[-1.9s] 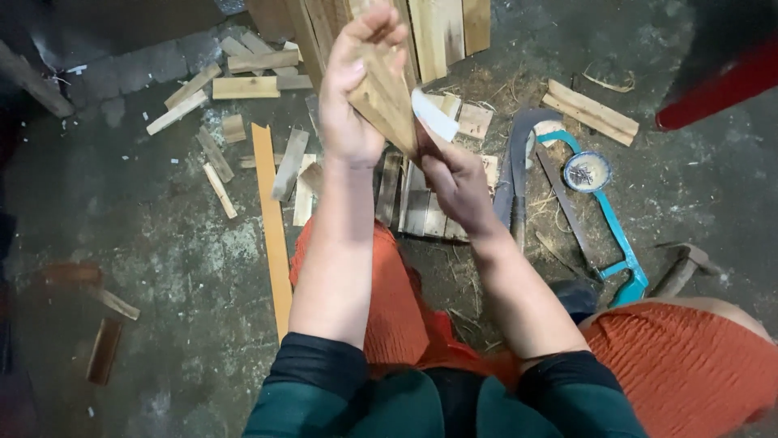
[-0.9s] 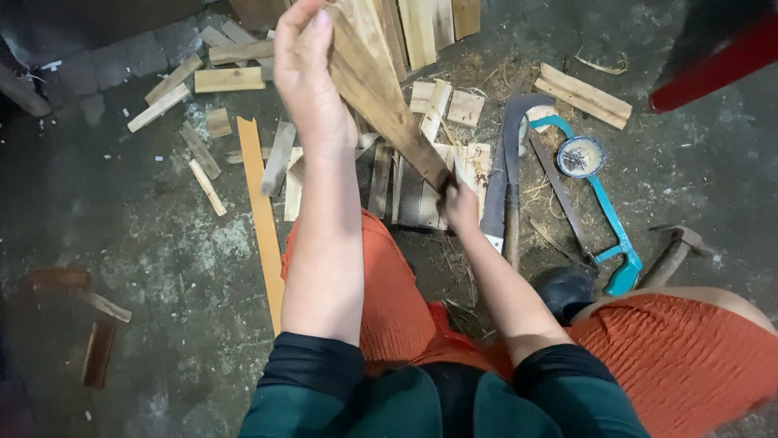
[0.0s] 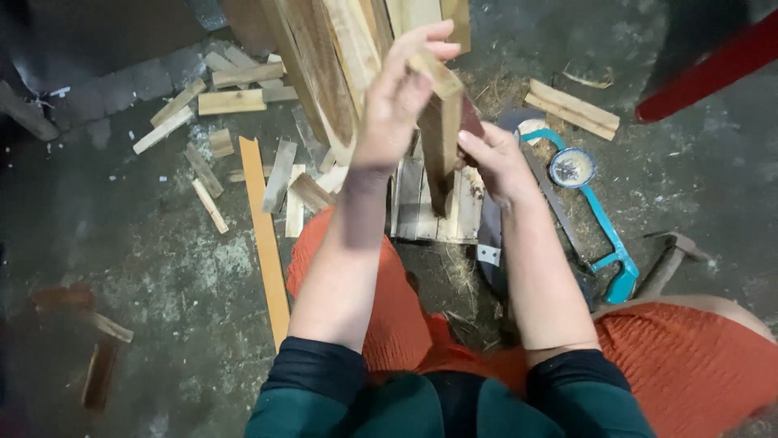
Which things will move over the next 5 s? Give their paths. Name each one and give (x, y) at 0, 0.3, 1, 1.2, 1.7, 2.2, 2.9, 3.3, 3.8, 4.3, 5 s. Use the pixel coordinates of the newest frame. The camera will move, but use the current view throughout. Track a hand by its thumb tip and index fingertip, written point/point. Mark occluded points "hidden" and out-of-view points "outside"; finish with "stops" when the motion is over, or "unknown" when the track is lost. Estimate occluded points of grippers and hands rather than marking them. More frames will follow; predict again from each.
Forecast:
long wooden plank: (440, 128) (477, 145) (540, 56) (545, 62) (497, 155) (556, 132) (576, 137) (575, 134) (571, 147) (526, 156) (538, 144)
sandpaper sheet: (470, 122) (453, 92) (537, 66) (522, 94) (581, 50) (492, 157) (473, 176) (537, 145) (450, 180) (596, 118) (643, 88)
left hand: (427, 78)/(449, 37) (500, 116)/(475, 50) (556, 90)/(561, 61) (544, 120)/(557, 89) (604, 78)/(612, 37) (509, 162)/(510, 133) (478, 185)/(483, 167) (542, 168)/(545, 140) (450, 188)/(454, 192) (602, 162)/(614, 129) (645, 135)/(664, 97)
right hand: (463, 139)/(458, 139) (503, 112)/(483, 106) (597, 35)/(528, 29) (614, 37)/outside (622, 51)/(604, 16) (688, 44)/(660, 24) (743, 47)/(708, 42) (729, 50)/(690, 41) (719, 67)/(700, 63) (665, 79)/(654, 64) (722, 61)/(676, 26)

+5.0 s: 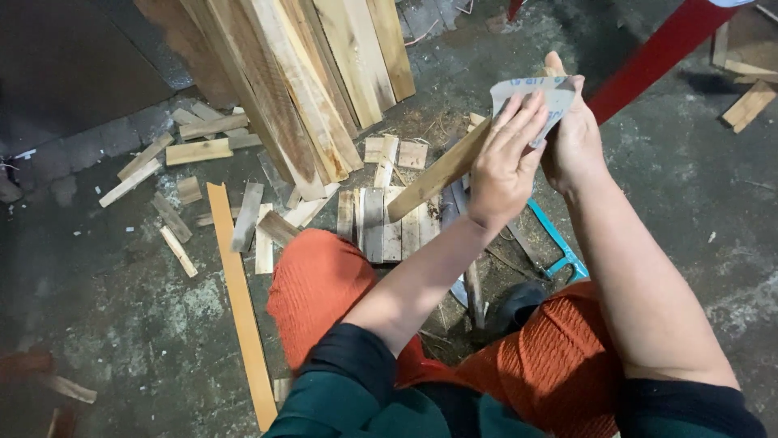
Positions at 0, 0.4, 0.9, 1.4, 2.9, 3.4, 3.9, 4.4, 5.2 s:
long wooden plank: (462, 158) (508, 142) (510, 143) (499, 146) (513, 139) (516, 137) (512, 148) (470, 165) (499, 155)
sandpaper sheet: (532, 106) (435, 180) (480, 156) (407, 200) (467, 152) (477, 146) (424, 186) (531, 125) (432, 166)
left hand: (543, 143)/(548, 111) (438, 195)/(440, 180) (488, 180)/(488, 158) (416, 196)/(417, 185) (468, 177)/(471, 163) (483, 170)/(493, 139) (424, 201)/(426, 199) (530, 167)/(537, 134) (438, 171)/(437, 152)
right hand: (580, 80)/(550, 58) (637, 74)/(594, 58) (629, 81)/(585, 61) (619, 82)/(574, 65) (618, 75)/(568, 62) (619, 77)/(567, 68) (619, 82)/(582, 76) (579, 94)/(548, 78) (583, 124)/(581, 98)

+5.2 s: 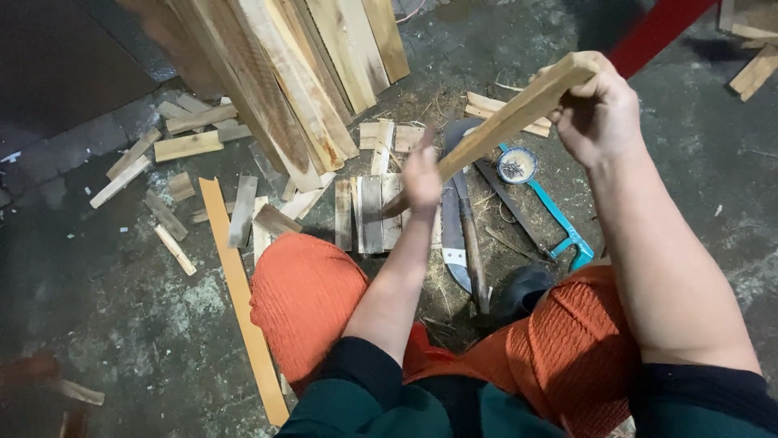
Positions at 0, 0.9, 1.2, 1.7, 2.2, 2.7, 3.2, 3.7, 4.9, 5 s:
long wooden plank: (492, 131) (492, 134) (469, 156) (510, 133) (515, 138) (513, 128) (512, 122) (517, 125) (506, 128) (501, 126)
sandpaper sheet: (424, 146) (413, 173) (503, 125) (505, 117) (432, 176) (480, 139) (405, 185) (461, 148) (403, 187) (417, 172)
left hand: (431, 151)/(430, 131) (428, 173)/(424, 151) (507, 153)/(506, 129) (506, 145)/(513, 112) (434, 183)/(442, 172) (492, 162)/(490, 139) (407, 188)/(407, 175) (454, 158)/(463, 154) (405, 190)/(407, 197) (423, 180)/(424, 164)
right hand: (582, 94)/(579, 65) (589, 67)/(600, 40) (565, 79)/(580, 37) (651, 47)/(565, 26) (670, 52)/(601, 35) (655, 40)/(579, 53) (631, 35)/(590, 31) (615, 38)/(586, 44) (619, 31)/(584, 39) (606, 33)/(587, 28)

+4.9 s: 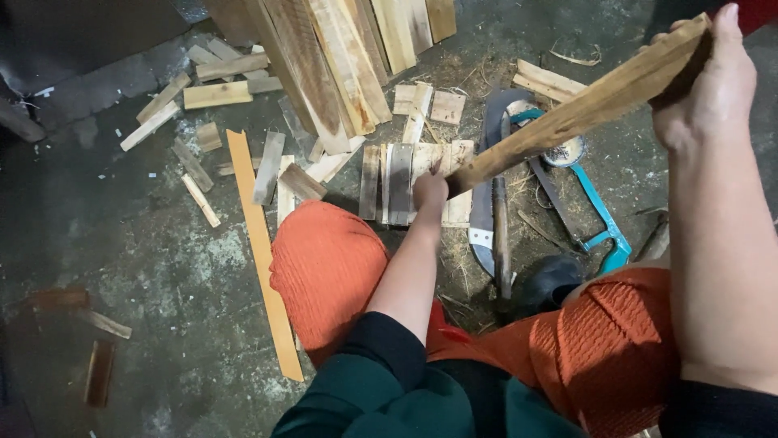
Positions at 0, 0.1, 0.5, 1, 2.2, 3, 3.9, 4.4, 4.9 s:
long wooden plank: (569, 119) (564, 116) (560, 115) (567, 109) (561, 114) (573, 113) (560, 111) (567, 92) (563, 89)
sandpaper sheet: (435, 169) (453, 155) (457, 156) (524, 137) (430, 181) (433, 171) (413, 168) (501, 103) (477, 90)
left hand: (437, 173)/(438, 179) (459, 165)/(462, 147) (468, 143)/(469, 142) (525, 166)/(534, 140) (434, 186)/(442, 195) (437, 174)/(434, 151) (415, 179)/(423, 179) (475, 108)/(484, 93) (459, 103)/(458, 83)
right hand: (741, 15)/(688, 20) (725, 15)/(693, 7) (724, 12)/(689, 9) (727, 11)/(688, 10) (706, 19)/(675, 16) (677, 33)/(721, 29) (676, 27)/(692, 29) (681, 39)/(685, 17) (673, 54)/(661, 28)

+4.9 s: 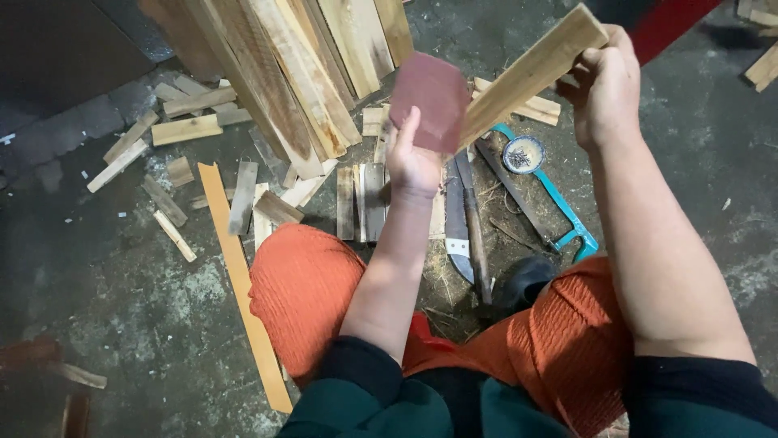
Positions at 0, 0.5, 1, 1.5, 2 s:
long wooden plank: (504, 95) (497, 110) (497, 92) (477, 110) (433, 91)
sandpaper sheet: (429, 102) (476, 106) (501, 44) (385, 165) (408, 69)
left hand: (413, 115)/(412, 98) (468, 140)/(474, 109) (497, 78)/(502, 48) (388, 174)/(387, 173) (412, 91)/(410, 56)
right hand: (591, 57)/(579, 35) (587, 43)/(569, 40) (561, 53)/(550, 39) (570, 53)/(558, 38) (491, 32)/(481, 19)

